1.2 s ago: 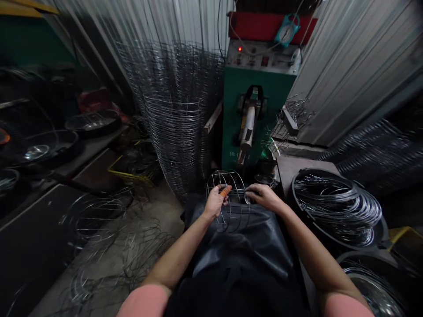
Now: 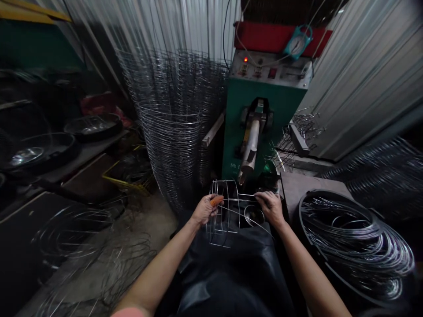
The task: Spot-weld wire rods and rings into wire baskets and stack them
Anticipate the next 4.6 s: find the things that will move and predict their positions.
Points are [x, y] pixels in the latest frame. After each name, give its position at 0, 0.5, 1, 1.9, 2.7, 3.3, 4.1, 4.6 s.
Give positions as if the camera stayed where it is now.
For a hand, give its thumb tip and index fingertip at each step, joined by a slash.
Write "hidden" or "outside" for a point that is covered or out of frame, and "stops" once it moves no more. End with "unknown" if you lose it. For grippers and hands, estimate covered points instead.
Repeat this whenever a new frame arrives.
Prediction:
curved wire basket frame: [223, 213] [227, 205] [228, 203] [229, 203] [227, 199] [230, 195] stops
pair of curved wire rods: [245, 206] [247, 202] [243, 191] [252, 188] [251, 196] [250, 187] [249, 183] [249, 181]
left hand: [224, 197]/[220, 200] [226, 193]/[223, 195] [228, 189]/[225, 191] [228, 185]/[224, 188] [231, 187]/[228, 187] [231, 186]/[228, 185] [231, 181]/[227, 181] [231, 179]/[227, 179]
right hand: [256, 197]/[253, 196] [255, 192]/[252, 192] [257, 189]/[253, 189] [241, 199]/[241, 191] [251, 203]/[247, 201] [258, 192]/[257, 192] [256, 188]/[256, 189] [257, 184]/[256, 186]

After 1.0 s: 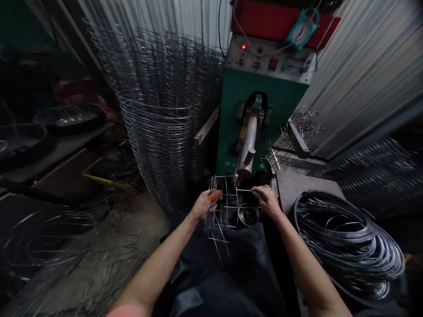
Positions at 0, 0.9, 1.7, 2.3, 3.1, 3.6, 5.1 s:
curved wire basket frame: [222, 208] [223, 208] [221, 203] [224, 199] [221, 197] [222, 197] [221, 206]
pair of curved wire rods: [238, 194] [248, 192] [247, 200] [246, 190] [245, 186] [245, 183] [246, 194]
left hand: [222, 192]/[219, 195] [223, 189]/[218, 191] [225, 191]/[222, 190] [226, 189]/[222, 187] [226, 184]/[221, 183] [226, 181]/[221, 181] [226, 190]/[222, 189]
right hand: [253, 192]/[249, 192] [236, 205]/[236, 195] [247, 208]/[242, 205] [254, 195]/[253, 195] [253, 190]/[252, 192] [253, 187]/[252, 189] [253, 198]/[253, 200]

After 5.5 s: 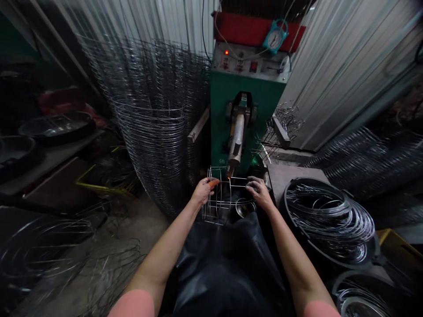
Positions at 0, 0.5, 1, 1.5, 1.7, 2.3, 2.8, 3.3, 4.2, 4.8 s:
curved wire basket frame: [217, 195] [218, 191] [218, 189] [210, 196] [203, 209] [219, 242] [223, 224] [216, 221] [215, 220] [220, 210]
pair of curved wire rods: [239, 182] [238, 177] [238, 174] [234, 191] [245, 197] [259, 197] [253, 203] [240, 200] [236, 206] [237, 195]
left hand: [221, 181]/[217, 181] [219, 178]/[215, 178] [221, 175]/[217, 175] [209, 188]/[208, 187] [193, 202]/[192, 201] [200, 212]/[214, 215] [215, 228]/[209, 215] [220, 218]/[212, 207] [216, 218]/[207, 210] [221, 200]/[212, 198]
right hand: [247, 186]/[246, 188] [245, 180]/[244, 182] [245, 176]/[245, 179] [249, 194]/[247, 188] [271, 210]/[274, 195] [246, 268]/[239, 264] [242, 226]/[237, 228] [247, 207]/[242, 203] [248, 198]/[249, 197] [247, 186]/[250, 187]

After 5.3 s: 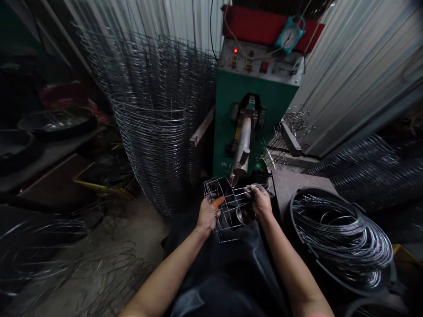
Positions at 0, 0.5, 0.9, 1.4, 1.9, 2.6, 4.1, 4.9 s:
curved wire basket frame: [223, 209] [225, 207] [224, 205] [223, 201] [223, 199] [223, 212] [222, 239] [218, 209]
pair of curved wire rods: [241, 194] [241, 191] [241, 189] [240, 184] [239, 181] [240, 193] [252, 194] [242, 184]
left hand: [225, 197]/[215, 195] [226, 193]/[216, 192] [225, 193]/[216, 191] [223, 190]/[214, 188] [223, 185]/[214, 185] [221, 201]/[213, 197] [202, 210]/[208, 214] [217, 199]/[209, 199]
right hand: [250, 184]/[253, 186] [250, 181]/[252, 182] [248, 183]/[251, 182] [247, 177]/[249, 177] [246, 174]/[247, 174] [249, 189]/[251, 187] [235, 199]/[234, 195] unknown

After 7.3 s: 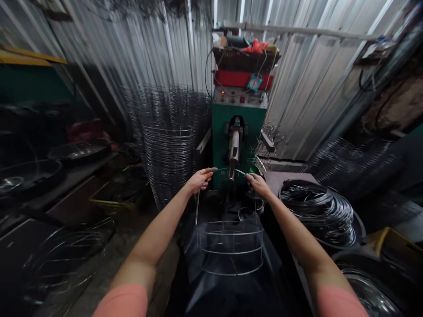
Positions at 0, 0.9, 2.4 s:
left hand: [215, 173]/[217, 169] [219, 185]/[223, 180] [221, 181]/[225, 179]
right hand: [246, 174]/[245, 179] [239, 188]/[235, 182] [238, 182]/[235, 182]

